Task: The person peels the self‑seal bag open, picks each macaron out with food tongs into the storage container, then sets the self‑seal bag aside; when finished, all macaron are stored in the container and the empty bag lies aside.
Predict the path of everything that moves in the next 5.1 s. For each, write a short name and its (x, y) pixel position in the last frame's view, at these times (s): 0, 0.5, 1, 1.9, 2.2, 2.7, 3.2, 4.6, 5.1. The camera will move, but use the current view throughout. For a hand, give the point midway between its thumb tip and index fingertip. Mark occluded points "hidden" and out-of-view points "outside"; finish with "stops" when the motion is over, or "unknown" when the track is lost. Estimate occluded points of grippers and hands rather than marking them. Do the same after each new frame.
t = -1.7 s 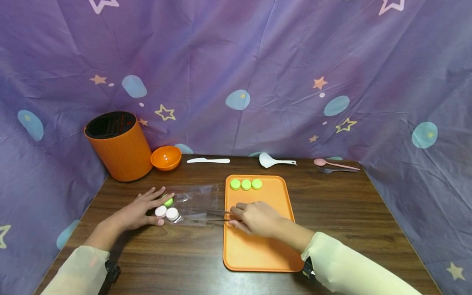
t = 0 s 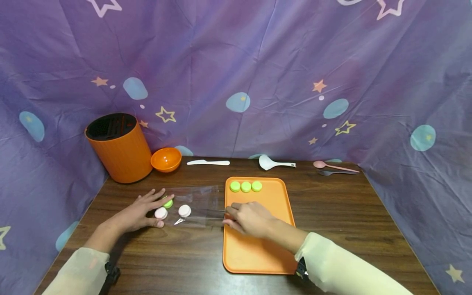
metal food tongs: (210, 215) (225, 210) (252, 202) (261, 206) (261, 206) (256, 203) (228, 212) (191, 206) (194, 206)
pale pink macaron: (184, 211) (200, 205) (226, 194) (236, 196) stops
right hand: (234, 217) (249, 214) (272, 207) (279, 211) (281, 210) (275, 208) (251, 216) (214, 211) (217, 210)

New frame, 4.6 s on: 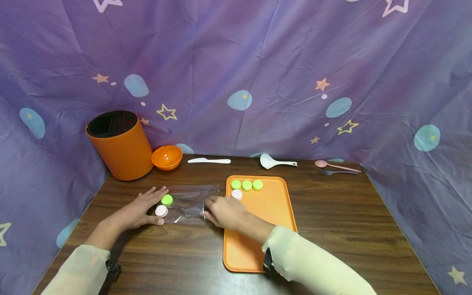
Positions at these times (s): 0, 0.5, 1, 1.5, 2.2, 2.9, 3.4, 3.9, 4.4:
metal food tongs: (192, 205) (194, 205) (206, 206) (221, 206) (250, 201) (273, 206) stops
green macaron: (167, 200) (170, 200) (182, 200) (196, 199) (225, 190) (248, 193) stops
right hand: (215, 209) (217, 209) (229, 210) (244, 210) (272, 207) (293, 213) stops

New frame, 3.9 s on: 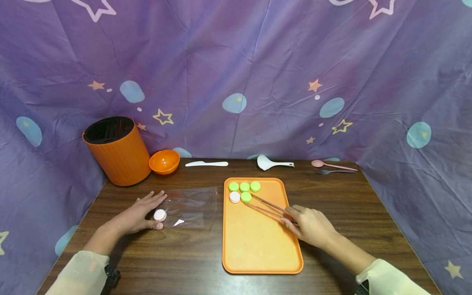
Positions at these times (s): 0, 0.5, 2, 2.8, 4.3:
metal food tongs: (271, 209) (270, 207) (202, 215) (185, 216) (216, 211)
pale pink macaron: (160, 215) (160, 215) (160, 215) (160, 215) (190, 206)
right hand: (289, 215) (289, 212) (230, 217) (211, 218) (240, 214)

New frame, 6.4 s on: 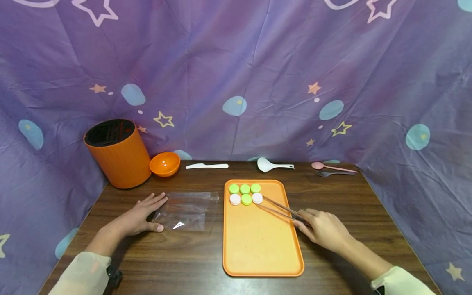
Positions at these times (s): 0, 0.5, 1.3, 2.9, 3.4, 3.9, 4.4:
metal food tongs: (281, 211) (281, 211) (285, 209) (333, 209) (330, 210) stops
right hand: (301, 217) (300, 217) (306, 217) (347, 217) (340, 222) (338, 220) (337, 218)

